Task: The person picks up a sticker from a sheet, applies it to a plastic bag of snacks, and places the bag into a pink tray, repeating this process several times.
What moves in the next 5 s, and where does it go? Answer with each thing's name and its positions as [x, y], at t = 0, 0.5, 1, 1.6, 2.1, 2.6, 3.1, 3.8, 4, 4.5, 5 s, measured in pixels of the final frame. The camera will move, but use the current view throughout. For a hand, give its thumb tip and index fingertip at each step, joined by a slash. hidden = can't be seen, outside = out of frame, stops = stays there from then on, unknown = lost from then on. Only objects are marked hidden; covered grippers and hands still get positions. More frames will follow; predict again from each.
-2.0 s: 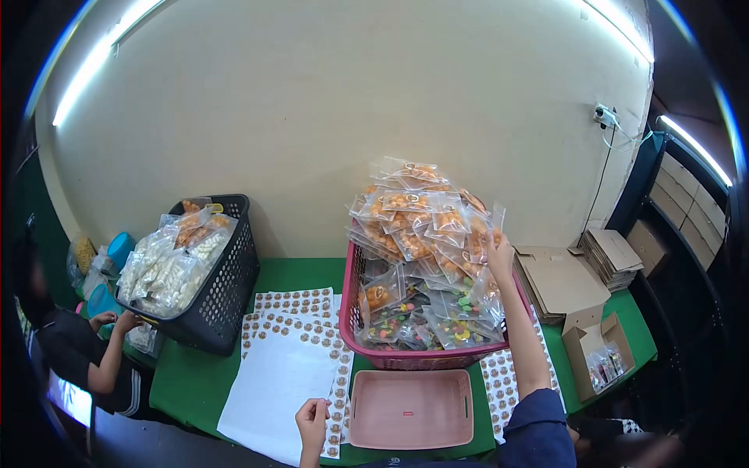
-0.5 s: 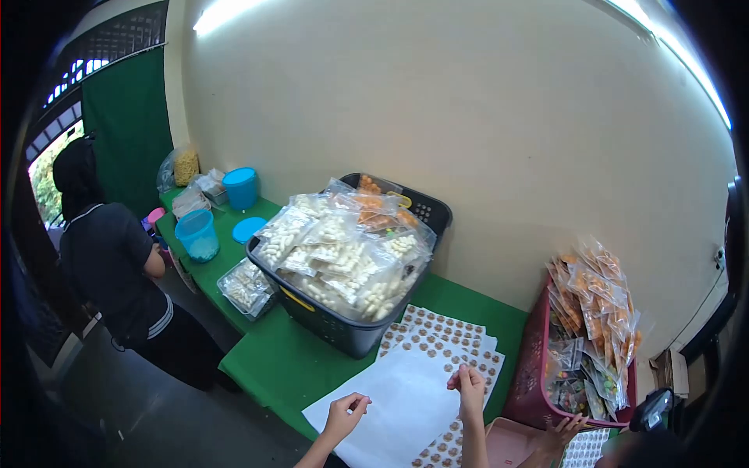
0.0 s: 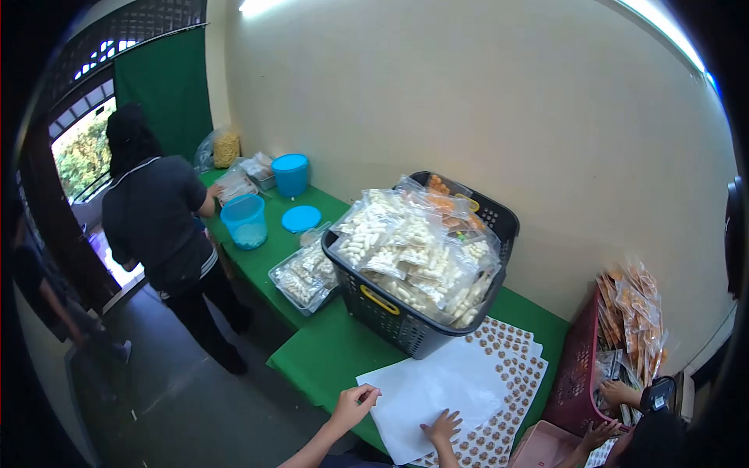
clear bag of orange snack balls: [451, 208] [451, 208] [451, 208] [451, 208] [451, 208] [443, 204] [522, 228] [399, 416] [400, 415] [417, 390] [420, 379]
white sheet of round stickers: [442, 395] [442, 395] [442, 395] [442, 395] [442, 395] [442, 395] [442, 395] [442, 395] [442, 395] [453, 408] [468, 404]
left hand: [376, 393]/[378, 394] [326, 392]/[329, 394] [319, 356]/[320, 359] [326, 347]/[328, 350] [324, 339]/[326, 344] [348, 336]/[347, 340] [362, 350]/[366, 359] [382, 410]/[389, 418] [392, 415]/[396, 413] [410, 398]/[413, 394] [415, 387]/[415, 382]
right hand: [420, 427]/[450, 411] [425, 425]/[454, 405] [433, 407]/[458, 398] [506, 250]/[504, 246] [466, 238]/[469, 231] [448, 224]/[448, 214] [555, 245]/[556, 238] [423, 420]/[422, 416] [430, 418]/[454, 406] [454, 454]/[463, 447] [515, 412]/[522, 413]

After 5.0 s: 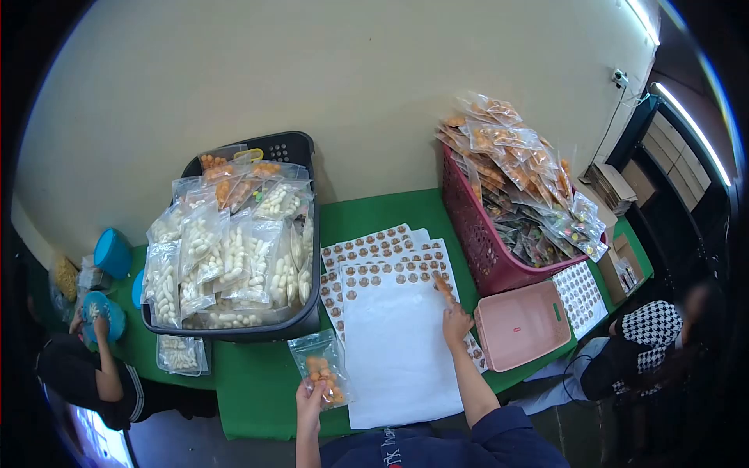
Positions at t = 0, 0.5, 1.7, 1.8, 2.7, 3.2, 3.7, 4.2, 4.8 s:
clear bag of orange snack balls: [321, 371] [329, 364] [464, 329] [461, 328] [435, 357] [421, 365] [381, 394] [376, 390] [381, 382]
clear bag of orange snack balls: [444, 290] [434, 299] [547, 226] [544, 217] [489, 207] stops
left hand: [323, 382]/[321, 376] [332, 374]/[329, 364] [446, 339]/[448, 340] [445, 344]/[447, 340] [424, 368]/[420, 363] [412, 372]/[405, 368] [384, 404]/[377, 398] [382, 399]/[376, 396] [385, 392]/[380, 390]
right hand: [448, 312]/[456, 308] [437, 328]/[435, 315] [564, 253]/[565, 237] [562, 234]/[561, 221] [473, 184]/[471, 184] [424, 255]/[421, 258] [350, 296]/[351, 289] [354, 296]/[351, 285] [357, 297]/[355, 297]

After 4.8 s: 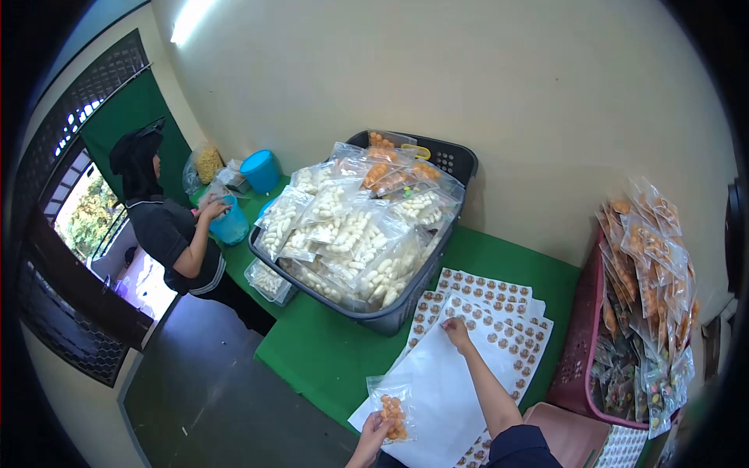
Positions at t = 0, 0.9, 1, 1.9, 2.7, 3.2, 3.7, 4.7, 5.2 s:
clear bag of orange snack balls: [392, 411] [456, 412] [476, 418] [521, 436] [528, 442] [541, 447] [533, 459] [524, 456] [496, 436]
small round brown sticker: [445, 325] [481, 414] [487, 425] [522, 442] [526, 443] [540, 448] [532, 462] [520, 456] [497, 437]
left hand: [391, 420]/[391, 415] [456, 424]/[452, 410] [473, 429]/[472, 412] [513, 440]/[514, 428] [524, 447]/[526, 434] [535, 456]/[540, 440] [530, 462]/[531, 452] [514, 467]/[516, 456] [488, 446]/[494, 437]
right hand: [445, 328]/[444, 327] [489, 416]/[490, 403] [495, 428]/[496, 419] [528, 443]/[545, 435] [539, 442]/[542, 436] [557, 443]/[553, 442] [548, 456]/[551, 450] [536, 454]/[537, 447] [509, 442]/[507, 437]

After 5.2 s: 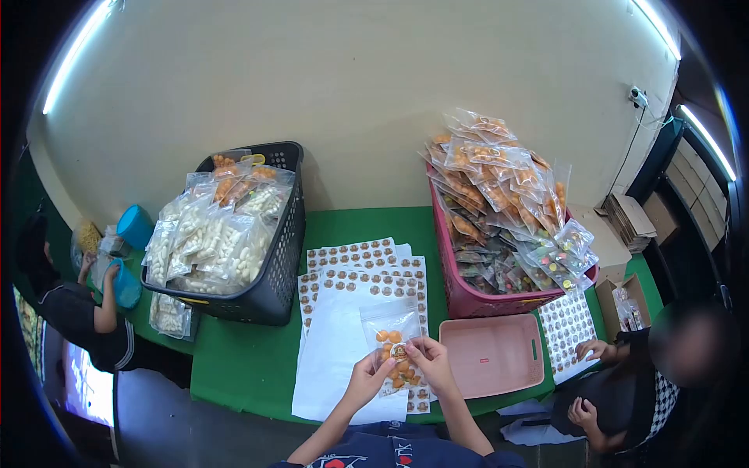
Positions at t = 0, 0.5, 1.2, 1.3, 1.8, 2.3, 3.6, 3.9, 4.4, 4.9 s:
clear bag of orange snack balls: [394, 349] [343, 356] [303, 395] [296, 397] [274, 402] [285, 397] [360, 369] [408, 361] [439, 359] [443, 340]
small round brown sticker: [398, 351] [345, 356] [298, 399] [291, 402] [268, 406] [280, 401] hidden hidden hidden [447, 351]
left hand: [393, 360]/[396, 353] [339, 361]/[345, 359] [298, 373]/[304, 372] [293, 374]/[298, 374] [269, 381]/[271, 382] [262, 365]/[274, 370] [347, 356]/[353, 359] [398, 348]/[406, 351] [421, 339]/[432, 338] [437, 353]/[437, 356]
right hand: [408, 348]/[406, 346] [349, 363]/[351, 354] [306, 374]/[306, 370] [299, 378]/[300, 373] [275, 386]/[275, 383] [293, 373]/[294, 370] [369, 364]/[368, 362] [433, 357]/[429, 353] [450, 378]/[445, 368] [461, 374]/[452, 368]

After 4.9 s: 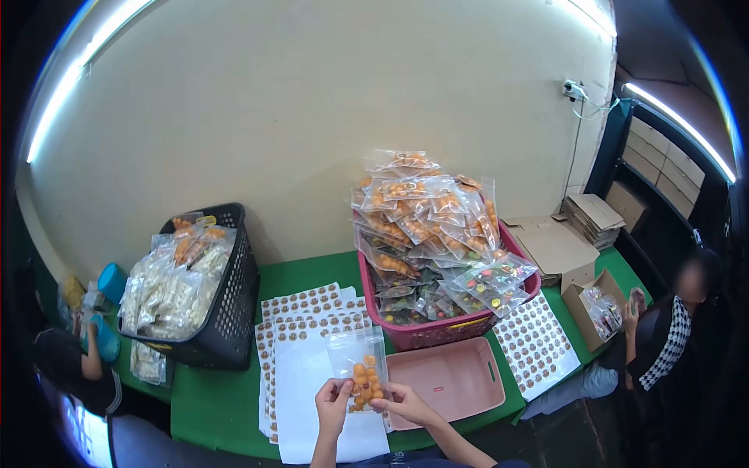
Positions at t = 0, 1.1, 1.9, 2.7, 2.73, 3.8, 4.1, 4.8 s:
clear bag of orange snack balls: [360, 372] [385, 241] [381, 230] stops
clear bag of orange snack balls: [213, 234] [213, 234] [213, 234] [213, 234] [213, 234] [213, 234] [213, 234] [187, 220]
left hand: [349, 383]/[351, 386] [300, 400]/[304, 395] [271, 408]/[276, 406] [189, 371]/[190, 369] [186, 369]/[186, 366] [189, 356]/[170, 342] [189, 355]/[172, 343] [181, 357]/[165, 341]
right hand: [376, 403]/[371, 398] [398, 261]/[401, 255] [355, 255]/[356, 254] [284, 404]/[294, 377] [283, 404]/[294, 376] [204, 252]/[207, 247] [220, 251]/[226, 250] [187, 227]/[191, 216]

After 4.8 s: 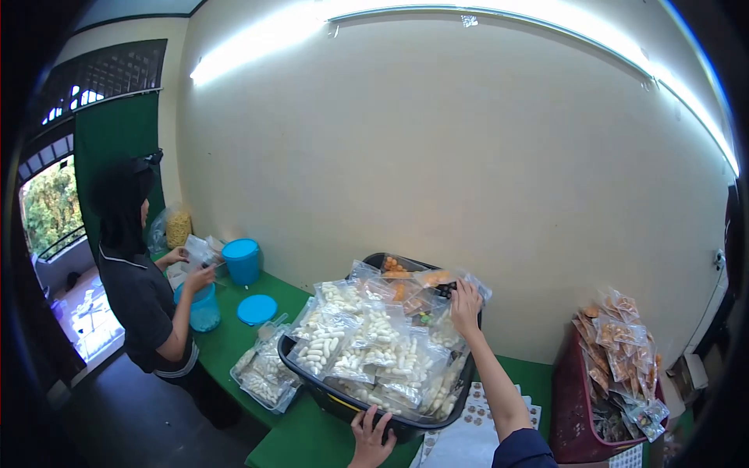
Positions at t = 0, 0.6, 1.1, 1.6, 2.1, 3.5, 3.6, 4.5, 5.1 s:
clear bag of orange snack balls: [446, 282] [445, 346] [415, 352] [362, 467] outside outside outside outside outside
left hand: [392, 434]/[390, 416] [387, 437]/[387, 416] [384, 467]/[380, 449] outside/[358, 466] outside outside outside outside outside
right hand: [454, 293]/[460, 282] [464, 341]/[457, 330] [453, 384]/[443, 373] [400, 465]/[400, 461] outside outside outside outside [478, 433]/[476, 430]

